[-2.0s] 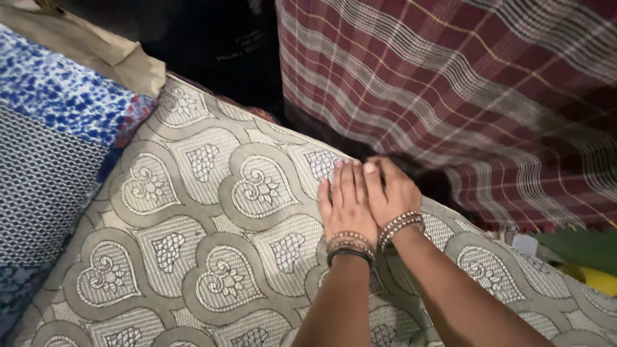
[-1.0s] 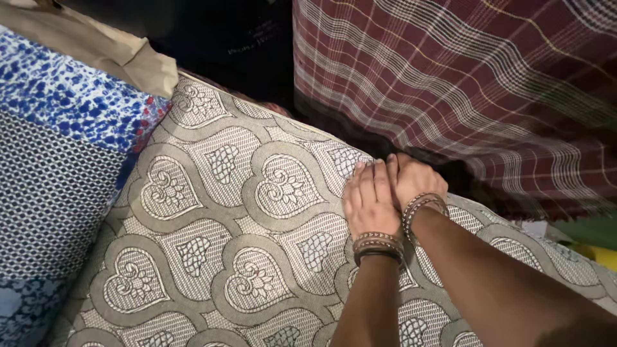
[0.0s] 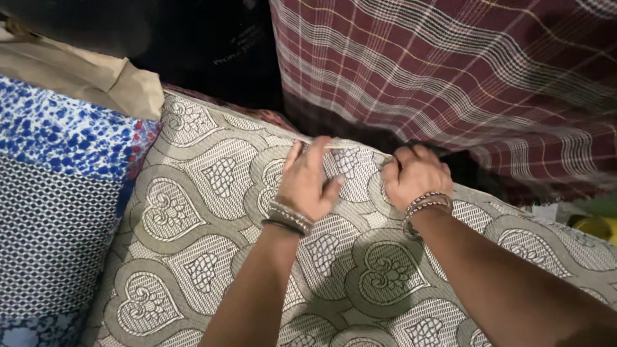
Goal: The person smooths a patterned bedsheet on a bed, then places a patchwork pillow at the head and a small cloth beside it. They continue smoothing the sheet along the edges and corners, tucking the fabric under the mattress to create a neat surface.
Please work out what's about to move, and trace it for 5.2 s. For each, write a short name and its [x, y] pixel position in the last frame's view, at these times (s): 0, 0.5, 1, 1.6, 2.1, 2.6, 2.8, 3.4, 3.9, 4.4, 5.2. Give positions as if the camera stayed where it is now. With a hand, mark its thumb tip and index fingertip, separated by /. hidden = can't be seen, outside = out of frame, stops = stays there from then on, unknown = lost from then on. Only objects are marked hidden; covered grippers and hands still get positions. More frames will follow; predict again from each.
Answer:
grey heart-patterned bedsheet: [323, 251] [323, 255] [330, 256] [327, 254] [328, 252] [329, 253] [329, 250] [306, 240] [303, 240] [304, 248] [305, 252]
left hand: [343, 173]/[326, 134] [354, 159]/[335, 150] [353, 146]/[330, 152] [328, 122]/[320, 125] [318, 118]/[309, 115] [312, 119]/[306, 118] [311, 121]/[305, 119] [277, 123]/[267, 118] [279, 124]/[272, 112] [300, 137]/[285, 128] [299, 131]/[282, 136]
right hand: [391, 162]/[399, 153] [392, 162]/[400, 152] [391, 156]/[403, 165] [333, 151]/[339, 131] [332, 131]/[340, 139] [332, 130]/[341, 141] [332, 129]/[342, 141] [332, 137]/[340, 145] [331, 140]/[340, 138] [319, 135]/[336, 154] [320, 135]/[337, 155]

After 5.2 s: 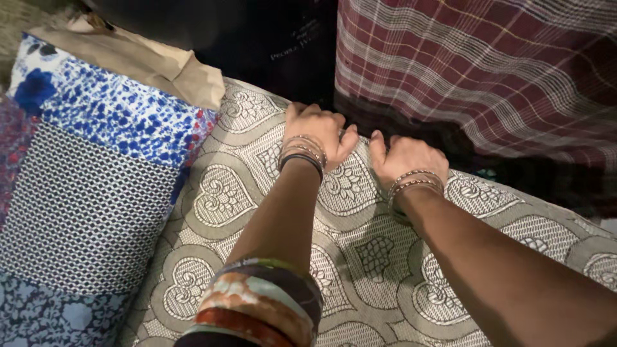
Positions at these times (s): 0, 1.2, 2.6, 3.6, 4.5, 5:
blue floral patchwork pillow: [87, 193] [87, 193] [87, 193] [54, 170] outside outside
grey heart-patterned bedsheet: [352, 255] [157, 184] [181, 216] outside stops
left hand: [354, 127]/[333, 132] [297, 122]/[288, 102] [61, 132]/[3, 132] [67, 133]/[8, 128] outside [42, 186]/[25, 181]
right hand: [376, 132]/[391, 155] [317, 124]/[343, 133] [350, 134]/[375, 144] [205, 124]/[216, 97] [184, 116]/[196, 79] [182, 114]/[195, 78]

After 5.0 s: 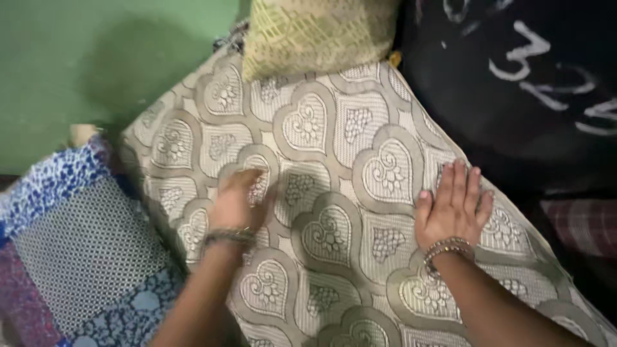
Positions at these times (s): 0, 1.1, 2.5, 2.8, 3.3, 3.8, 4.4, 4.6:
grey heart-patterned bedsheet: [333, 231] [306, 203] [295, 201] [299, 198] [299, 200] [287, 194] [274, 193] [279, 191]
left hand: [275, 189]/[258, 173] [447, 129]/[427, 123] [426, 161]/[436, 133] [427, 157]/[434, 126] [421, 154]/[424, 120] [411, 130]/[406, 97] [418, 100]/[404, 93] [403, 109]/[399, 95]
right hand: [426, 192]/[452, 163] [427, 195]/[453, 163] [476, 173]/[484, 176] [492, 172]/[494, 174] [449, 164]/[457, 153] [414, 145]/[428, 118] stops

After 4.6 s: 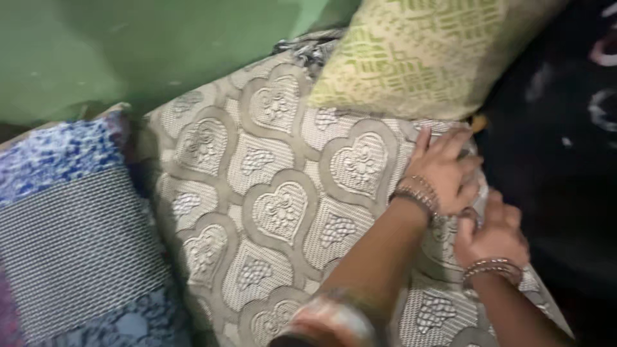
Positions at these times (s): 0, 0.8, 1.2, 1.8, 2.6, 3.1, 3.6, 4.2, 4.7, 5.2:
grey heart-patterned bedsheet: [308, 222] [335, 226] [342, 234] [329, 228] [331, 220] [272, 205] [278, 186] [276, 182] [287, 184] [286, 187]
left hand: [480, 183]/[473, 162] [342, 183]/[324, 136] [319, 144]/[294, 110] [311, 148]/[286, 115] [298, 142]/[275, 111] [297, 140]/[279, 125] [184, 111]/[167, 113] [168, 93]/[170, 96] [210, 102]/[203, 108] [207, 97]/[202, 111]
right hand: [465, 213]/[491, 190] [472, 215]/[497, 192] [473, 217]/[501, 195] [256, 131]/[253, 105] [252, 109]/[242, 84] [251, 93]/[245, 72] [254, 93]/[251, 73] [255, 91]/[254, 70] [251, 91]/[255, 78] [255, 92]/[260, 78]

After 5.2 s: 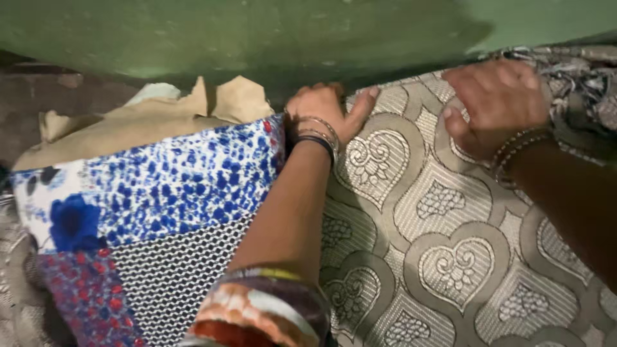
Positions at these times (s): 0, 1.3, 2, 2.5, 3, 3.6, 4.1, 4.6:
blue floral patchwork pillow: [154, 241] [154, 241] [154, 241] [154, 241] [154, 241] [220, 279] [215, 309] outside
grey heart-patterned bedsheet: [429, 217] [453, 260] stops
left hand: [376, 95]/[342, 101] [373, 196]/[341, 150] [373, 195]/[339, 149] [377, 185]/[343, 141] [374, 191]/[345, 144] [86, 252]/[61, 247] [115, 304]/[111, 276] outside
right hand: [455, 107]/[458, 82] [441, 109]/[452, 74] [402, 174]/[440, 121] [361, 270]/[387, 213] [360, 264]/[386, 217] [348, 243]/[365, 201] outside/[271, 318] outside

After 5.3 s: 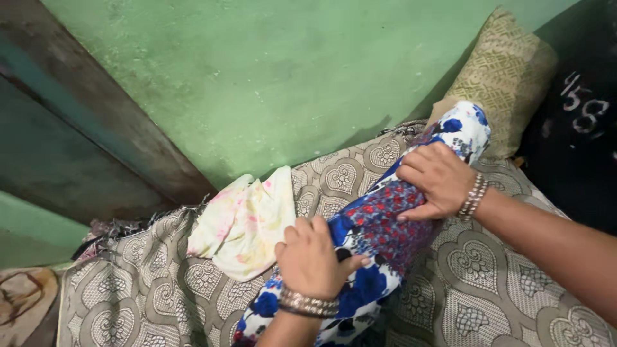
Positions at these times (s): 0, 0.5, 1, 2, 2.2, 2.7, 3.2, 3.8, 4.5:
blue floral patchwork pillow: [376, 231] [390, 237] [457, 181] [403, 134] [404, 135] [401, 134] [402, 135] [406, 128] [402, 134]
left hand: [367, 262]/[321, 228] [379, 259]/[329, 243] [431, 160]/[369, 149] [391, 184]/[382, 127] [390, 184]/[379, 127] [386, 194]/[360, 144] [400, 200]/[397, 146] [397, 184]/[383, 133] [403, 196]/[389, 143]
right hand: [399, 217]/[401, 175] [406, 227]/[418, 192] [492, 135]/[529, 112] [419, 157]/[407, 126] [418, 172]/[408, 139] [431, 141]/[445, 103] [464, 140]/[477, 101] [420, 132]/[424, 95] [411, 181]/[395, 149]

